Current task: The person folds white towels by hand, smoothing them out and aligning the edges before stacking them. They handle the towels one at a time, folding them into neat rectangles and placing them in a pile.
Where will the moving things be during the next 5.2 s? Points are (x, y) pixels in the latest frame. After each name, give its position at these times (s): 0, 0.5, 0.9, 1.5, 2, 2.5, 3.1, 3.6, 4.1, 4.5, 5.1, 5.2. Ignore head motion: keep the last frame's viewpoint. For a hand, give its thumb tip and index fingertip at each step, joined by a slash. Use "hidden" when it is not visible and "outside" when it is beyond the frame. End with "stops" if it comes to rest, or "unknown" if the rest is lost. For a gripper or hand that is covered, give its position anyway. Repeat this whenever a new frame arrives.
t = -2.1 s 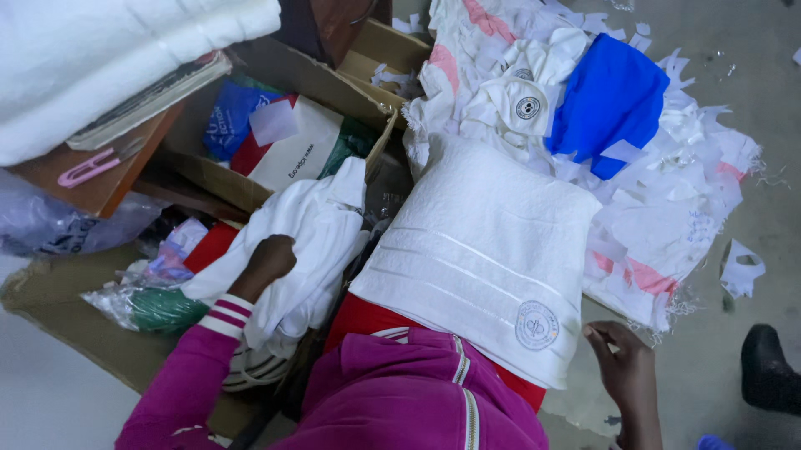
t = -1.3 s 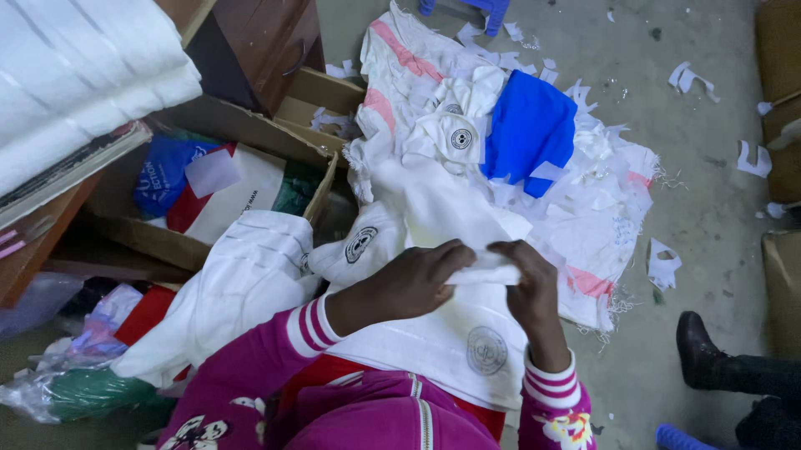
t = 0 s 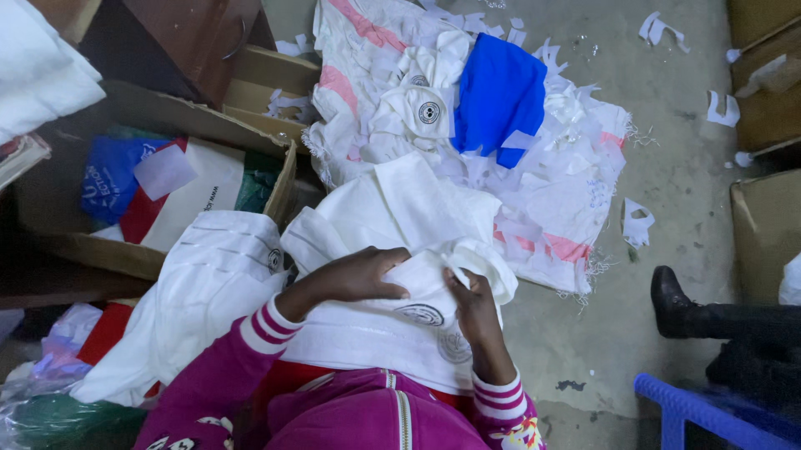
white towel with round logo: (400, 244) (404, 245) (410, 258) (414, 257) (431, 136) (442, 147) (440, 177) (382, 276) (379, 280) (370, 289) stops
left hand: (407, 300)/(416, 278) (421, 316)/(433, 290) (318, 323)/(328, 313) (320, 334)/(332, 324) (330, 131)/(354, 108) (324, 137)/(343, 128) (310, 134)/(329, 131) (273, 326)/(279, 332) (309, 344)/(300, 350) (303, 354)/(289, 356) (321, 367)/(319, 353) (321, 367)/(318, 354)
right hand: (447, 275)/(434, 280) (452, 292)/(454, 283) (477, 371)/(462, 353) (477, 317)/(476, 313) (530, 128)/(533, 126) (575, 178)/(576, 175) (602, 178)/(599, 172) (502, 374)/(488, 365) (486, 383)/(483, 377) (478, 391)/(482, 394) (427, 392)/(444, 368) (429, 391)/(443, 366)

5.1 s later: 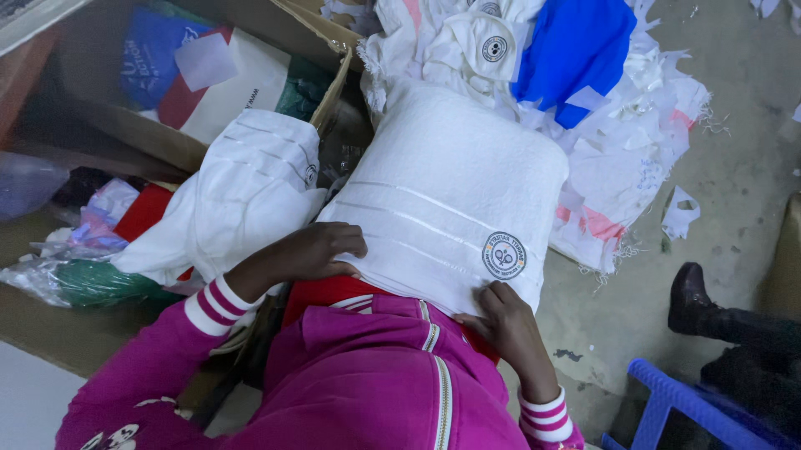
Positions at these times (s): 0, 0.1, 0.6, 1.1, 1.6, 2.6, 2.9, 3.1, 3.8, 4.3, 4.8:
white towel with round logo: (444, 206) (445, 204) (443, 204) (465, 217) (465, 217) (465, 217) (465, 217) (465, 217) (465, 217) (465, 217) hidden
white towel with round logo: (238, 194) (238, 194) (238, 194) (254, 213) (252, 218) (464, 122) (505, 101) (490, 113) (553, 90) (515, 143) (521, 103)
left hand: (359, 283)/(358, 269) (359, 282)/(357, 270) (351, 274)/(346, 277) (252, 197)/(215, 192) (266, 147)/(264, 159) (312, 16)/(321, 29) (427, 154)/(440, 133) (426, 151)/(428, 128) (512, 215)/(516, 208) (419, 154)/(426, 145) (501, 254)/(479, 257)
right hand: (458, 327)/(478, 308) (458, 326)/(477, 306) (471, 323)/(475, 318) (501, 297)/(505, 316) (505, 295)/(511, 305) (615, 138)/(613, 133) (628, 104)/(623, 101) (648, 146)/(638, 137) (487, 208)/(494, 169) (504, 280)/(490, 285) (464, 247)/(457, 197)

